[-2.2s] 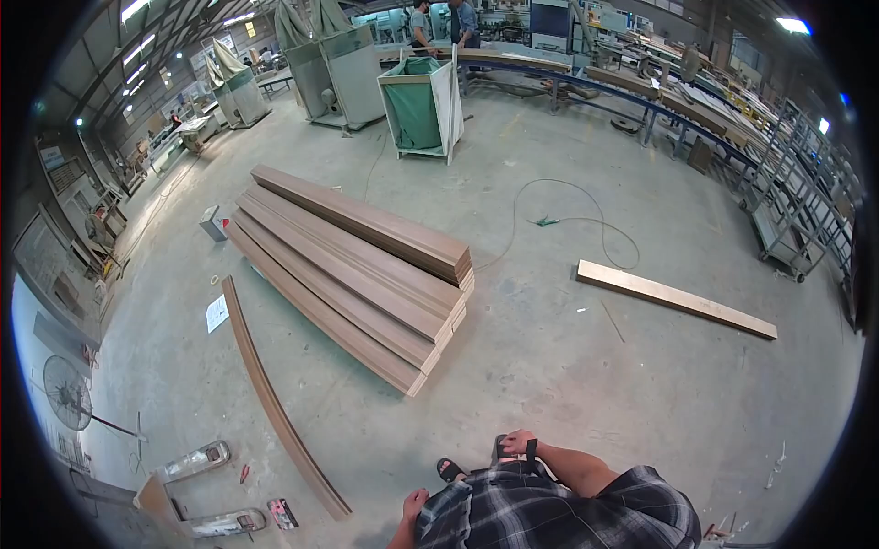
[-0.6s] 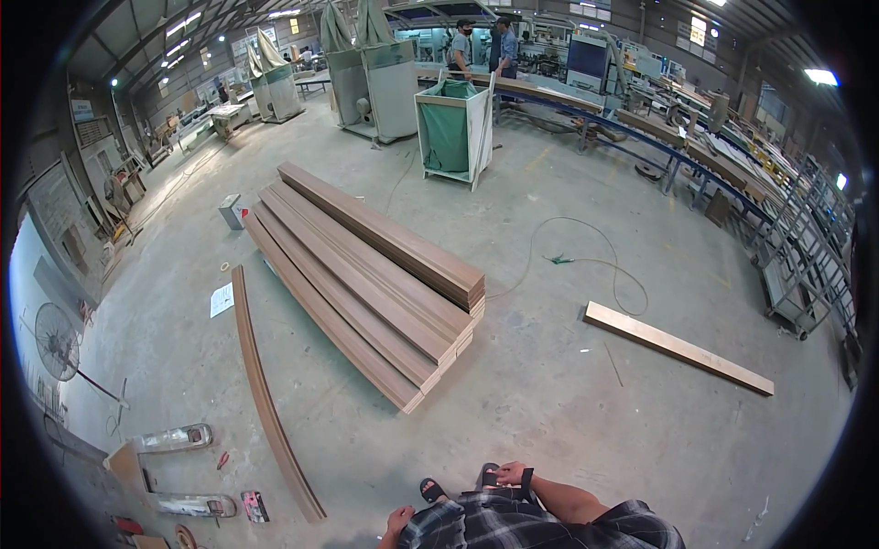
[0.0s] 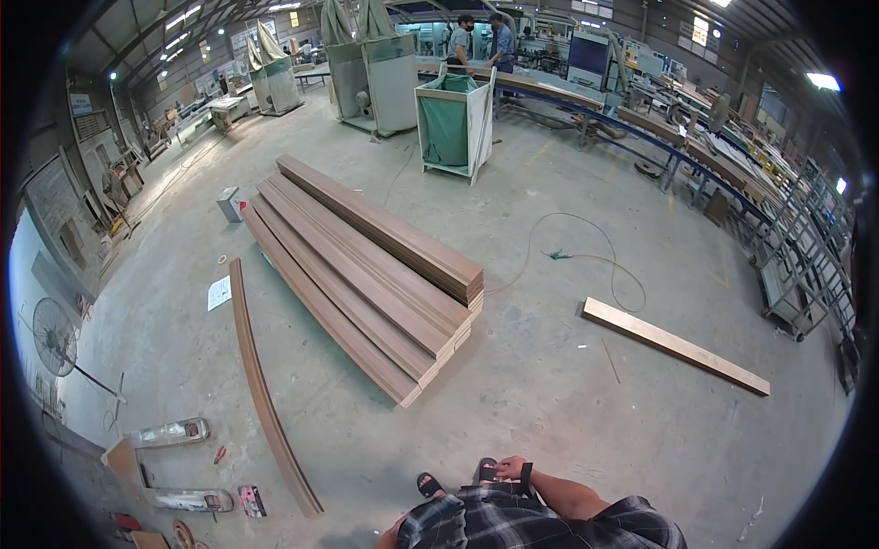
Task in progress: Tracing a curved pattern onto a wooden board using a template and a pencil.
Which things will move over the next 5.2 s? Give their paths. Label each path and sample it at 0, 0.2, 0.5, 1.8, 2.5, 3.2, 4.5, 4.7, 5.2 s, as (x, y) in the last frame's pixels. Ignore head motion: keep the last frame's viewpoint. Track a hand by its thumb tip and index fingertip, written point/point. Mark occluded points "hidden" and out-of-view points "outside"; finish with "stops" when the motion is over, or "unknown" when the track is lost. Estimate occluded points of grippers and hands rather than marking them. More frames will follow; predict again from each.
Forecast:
left hand: (418, 504)/(422, 510) (418, 507)/(422, 515) (411, 514)/(415, 524) (413, 497)/(413, 499) (413, 494)/(412, 497) (410, 503)/(410, 505) (411, 496)/(411, 498) (411, 494)/(412, 497) (406, 488)/(409, 491)

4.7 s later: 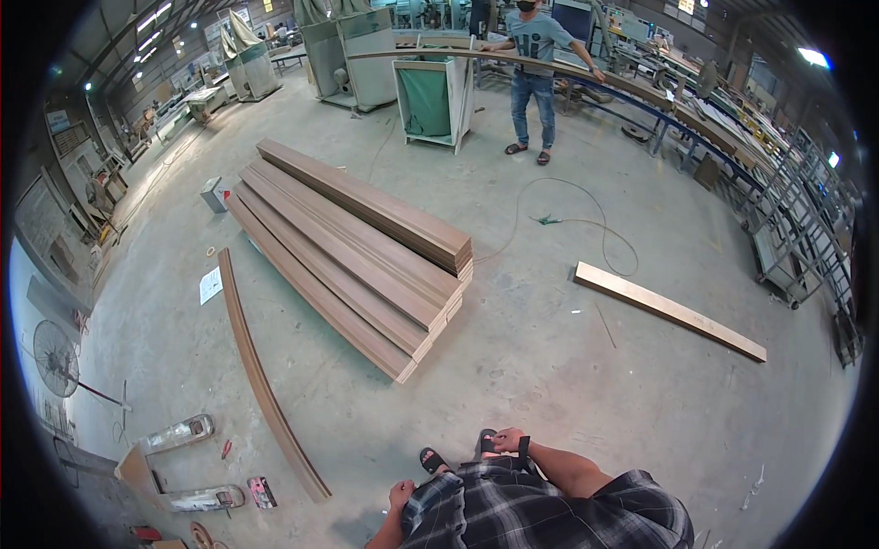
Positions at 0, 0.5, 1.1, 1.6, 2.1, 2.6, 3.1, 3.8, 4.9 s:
left hand: (411, 478)/(412, 481) (406, 472)/(409, 475) (453, 377)/(450, 389) (546, 226)/(533, 238) (550, 144)/(545, 158) (537, 118)/(536, 124) (554, 103)/(554, 108) (545, 105)/(546, 111) (530, 115)/(533, 121)
right hand: (489, 448)/(493, 443) (487, 445)/(489, 439) (547, 356)/(547, 357) (610, 236)/(609, 242) (599, 188)/(598, 190) (586, 132)/(586, 136) (586, 107)/(586, 110) (574, 106)/(573, 108) (536, 95)/(533, 98)

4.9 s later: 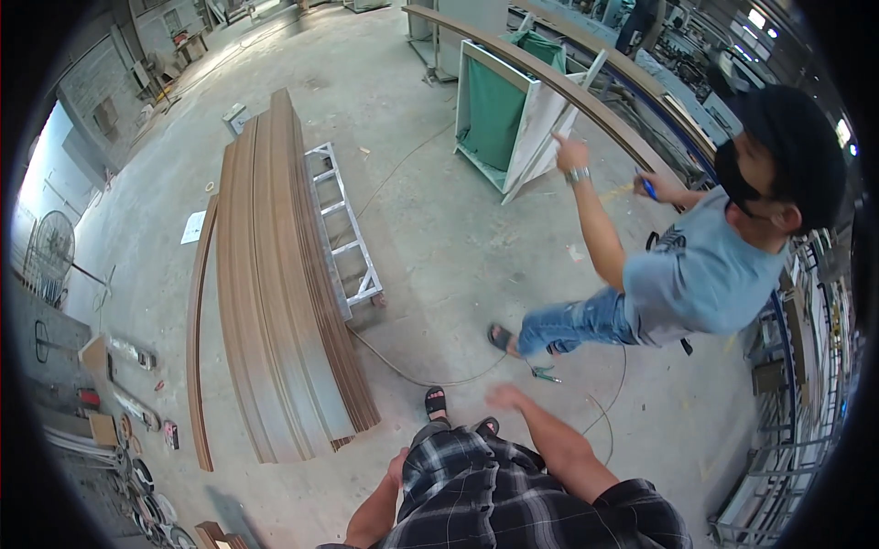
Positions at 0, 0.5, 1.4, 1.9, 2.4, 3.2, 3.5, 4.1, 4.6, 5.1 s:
left hand: (414, 446)/(419, 447) (395, 402)/(412, 418) (419, 198)/(419, 211) (416, 132)/(417, 141) (378, 71)/(379, 74) (363, 20)/(369, 22) (356, 15)/(357, 19) outside outside outside
right hand: (487, 399)/(489, 386) (517, 438)/(515, 440) (510, 191)/(512, 199) (500, 136)/(500, 140) (448, 66)/(449, 70) (406, 15)/(406, 18) (400, 6)/(399, 8) outside outside outside

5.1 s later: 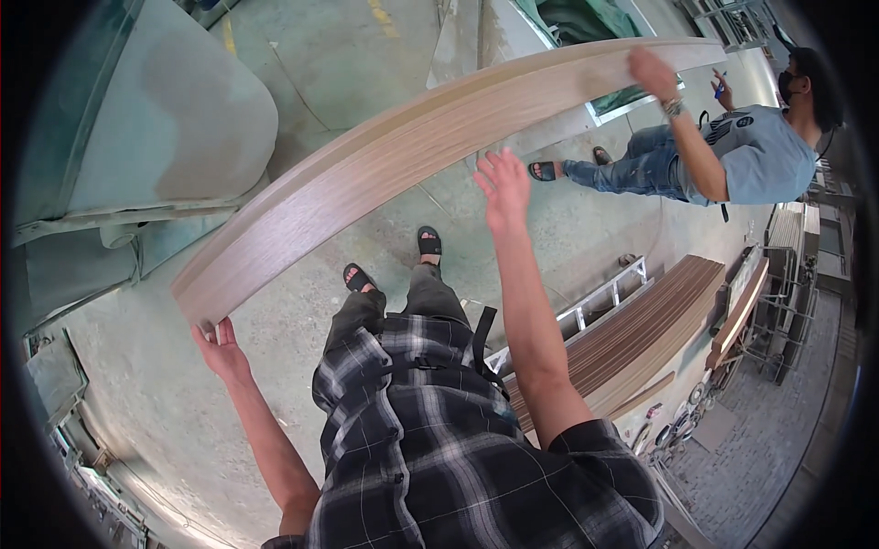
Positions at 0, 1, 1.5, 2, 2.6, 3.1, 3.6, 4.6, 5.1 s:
left hand: (194, 325)/(200, 315) (227, 306)/(232, 298) (231, 310)/(236, 302) (245, 337)/(246, 314) (472, 228)/(469, 234) (542, 184)/(523, 187) (706, 171)/(696, 163) (742, 100)/(744, 84) (744, 74)/(744, 60)
right hand: (495, 152)/(501, 149) (569, 114)/(569, 118) (586, 114)/(582, 121) (622, 113)/(615, 118) (600, 249)/(600, 253) (619, 264)/(614, 265) (656, 284)/(658, 287) (710, 232)/(712, 235) (739, 137)/(736, 137)

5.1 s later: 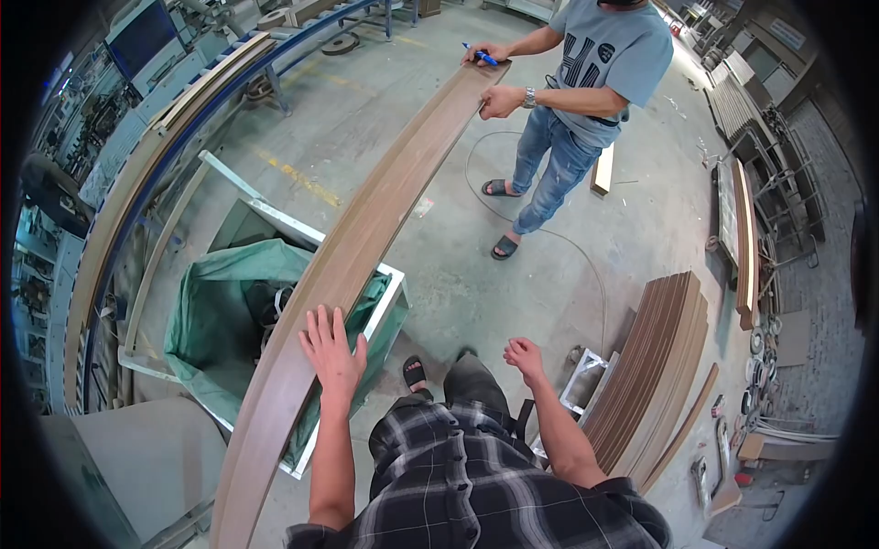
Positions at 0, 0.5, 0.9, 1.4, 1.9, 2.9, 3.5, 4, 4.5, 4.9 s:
left hand: (358, 339)/(335, 310) (416, 246)/(391, 232) (443, 190)/(420, 180) (407, 159)/(386, 156) (400, 152)/(377, 150) (430, 121)/(398, 99) stops
right hand: (509, 342)/(507, 341) (527, 206)/(524, 209) (515, 76)/(517, 83) (492, 70)/(493, 73) (490, 70)/(499, 65) (486, 61)/(490, 61) (489, 55)/(493, 57) (492, 54)/(494, 58) stops

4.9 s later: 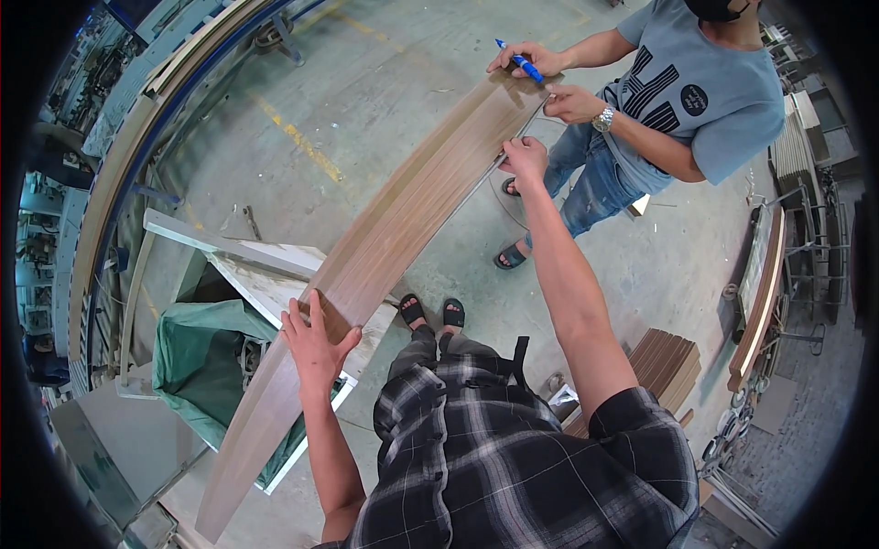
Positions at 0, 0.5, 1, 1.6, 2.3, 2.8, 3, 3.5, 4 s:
thin long edge-banding strip: (466, 199) (471, 194) (469, 199) (451, 210) (470, 261) (430, 349) (434, 374) (365, 502) outside
left hand: (358, 335)/(313, 291) (357, 331)/(313, 289) (355, 335)/(310, 292) (344, 341)/(300, 300) (360, 356)/(324, 325) (319, 386)/(285, 363) (323, 414)/(285, 395) (303, 504)/(311, 501) outside
right hand: (508, 139)/(510, 143) (516, 132)/(516, 139) (515, 131)/(513, 139) (503, 142)/(500, 147) (533, 205)/(524, 225) (557, 274)/(547, 304) (583, 302)/(573, 330) (611, 454)/(602, 472) (621, 483)/(615, 487)

